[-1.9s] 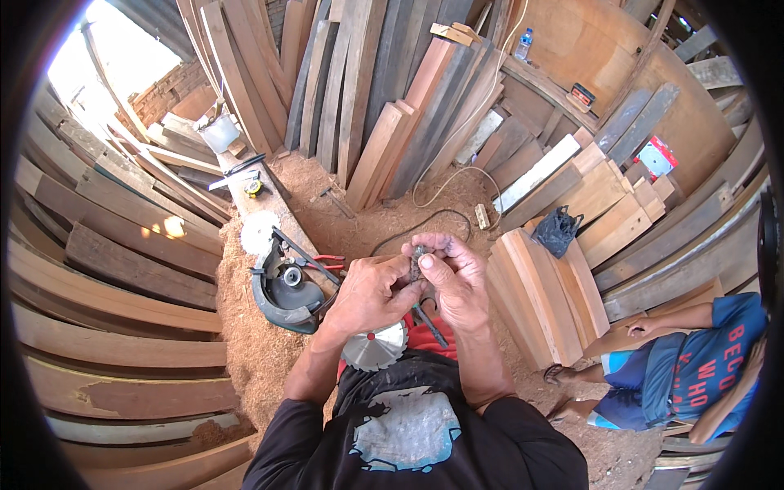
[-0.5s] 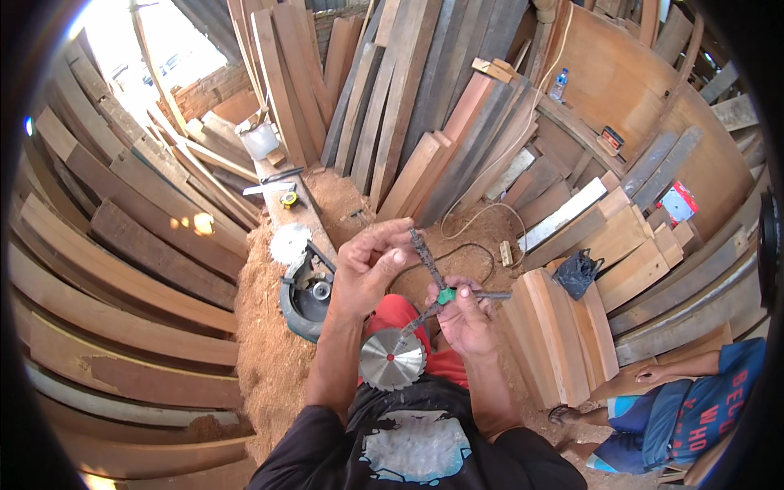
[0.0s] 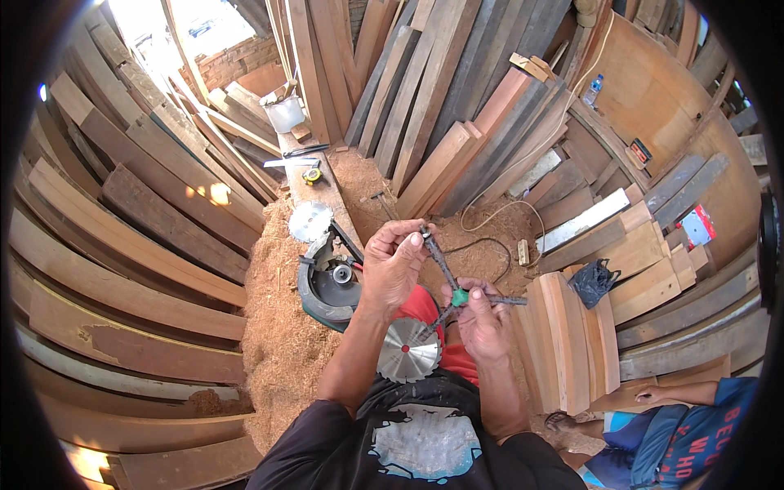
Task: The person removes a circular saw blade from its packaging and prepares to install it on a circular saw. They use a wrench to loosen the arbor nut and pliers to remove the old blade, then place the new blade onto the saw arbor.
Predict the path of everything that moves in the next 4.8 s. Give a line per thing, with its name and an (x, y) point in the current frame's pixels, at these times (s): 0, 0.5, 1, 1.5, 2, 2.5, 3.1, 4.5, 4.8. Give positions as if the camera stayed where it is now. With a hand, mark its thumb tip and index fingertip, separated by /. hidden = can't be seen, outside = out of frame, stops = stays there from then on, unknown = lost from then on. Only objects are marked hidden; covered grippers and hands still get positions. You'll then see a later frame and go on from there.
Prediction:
Y-shaped socket wrench with green center: (459, 298) (463, 303) (470, 307) (473, 307) (472, 310) (478, 312) (484, 310) (474, 308) (456, 278)
left hand: (416, 237)/(418, 226) (410, 237)/(407, 242) (397, 230)/(404, 231) (404, 238)/(407, 238) (413, 248)/(420, 237) (422, 256)/(423, 243) (431, 268)/(434, 253) (429, 277)/(435, 252) (362, 263)/(357, 237)
right hand: (475, 292)/(461, 282) (469, 304)/(461, 296) (479, 304)/(472, 294) (480, 304)/(472, 295) (481, 311)/(475, 299) (488, 315)/(480, 302) (489, 316)/(485, 303) (487, 311)/(479, 298) (480, 274)/(472, 264)

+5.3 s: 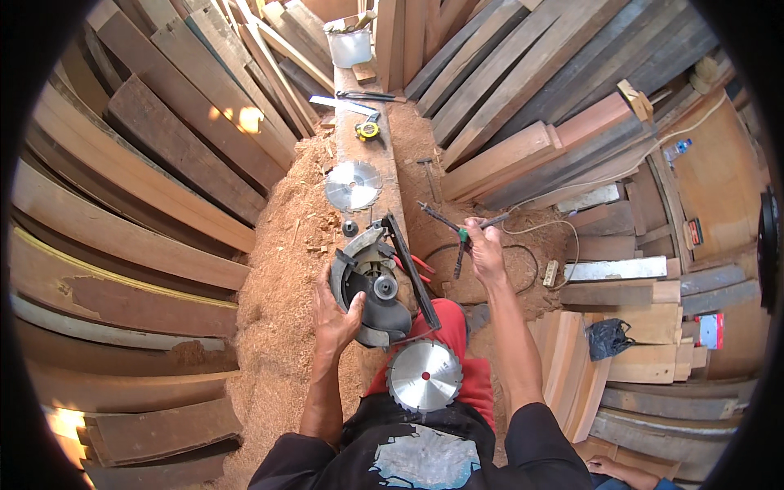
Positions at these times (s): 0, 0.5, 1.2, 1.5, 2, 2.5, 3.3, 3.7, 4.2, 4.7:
Y-shaped socket wrench with green center: (464, 233) (407, 214) (394, 215) (392, 215) (398, 209) stops
silver circular saw blade: (425, 376) (425, 376) (425, 376) (425, 376) (425, 376) (428, 373) (505, 335) (470, 278) (446, 276) (426, 275)
handheld circular saw: (380, 289) (382, 300) (389, 303) (388, 300) (384, 298) (379, 282) (380, 276) (381, 280) stops
right hand: (470, 217)/(465, 221) (408, 205)/(408, 213) (399, 209)/(402, 216) (401, 213)/(408, 212) (430, 226)/(428, 228) (453, 364)/(456, 364) (533, 331)/(528, 322) (502, 279)/(497, 270) (479, 275)/(473, 267) (460, 268)/(454, 263)

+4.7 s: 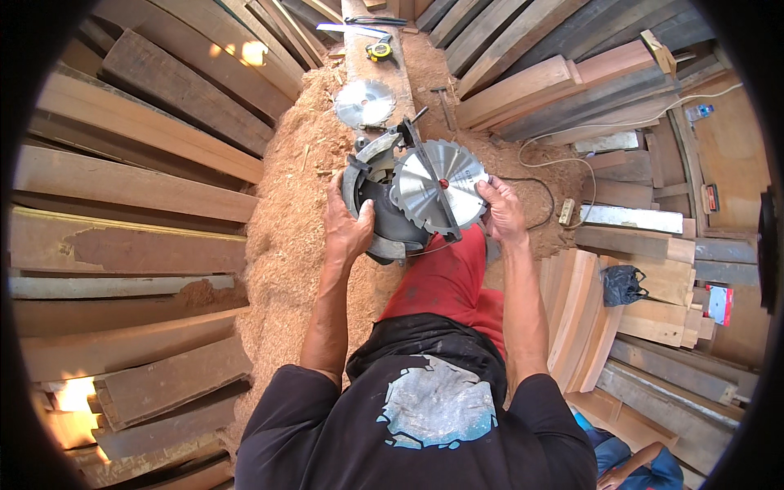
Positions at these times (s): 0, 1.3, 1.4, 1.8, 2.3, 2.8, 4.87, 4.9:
silver circular saw blade: (443, 184) (419, 191) (417, 191) (418, 190) (423, 186) (428, 185) (410, 188) (409, 189)
left hand: (369, 202)/(342, 171) (372, 190)/(350, 152) (364, 186)/(364, 155) (365, 180)/(364, 169) (365, 166)/(358, 137) (371, 161)/(373, 130) (376, 160)/(374, 138) (376, 162)/(374, 138)
right hand: (479, 183)/(472, 178) (453, 189)/(445, 183) (452, 188)/(444, 183) (451, 186)/(443, 181) (456, 185)/(449, 182) (460, 186)/(453, 181) (447, 191)/(432, 187) (447, 192)/(432, 188)

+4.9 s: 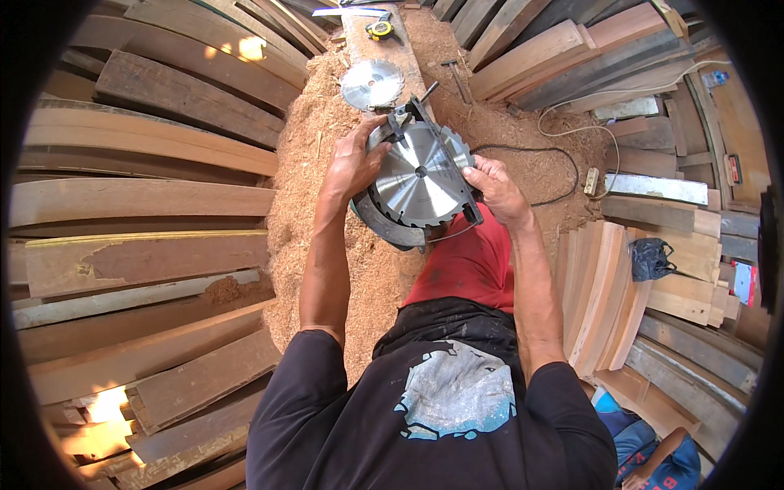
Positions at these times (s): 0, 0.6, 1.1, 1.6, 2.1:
left hand: (386, 144)/(383, 120) (380, 140)/(393, 114) (376, 158)/(394, 113) (373, 170)/(383, 113) (371, 183)/(367, 123)
right hand: (465, 170)/(448, 166) (464, 178)/(450, 178) (464, 178)/(456, 184) (464, 180)/(458, 186) (460, 178)/(452, 181)

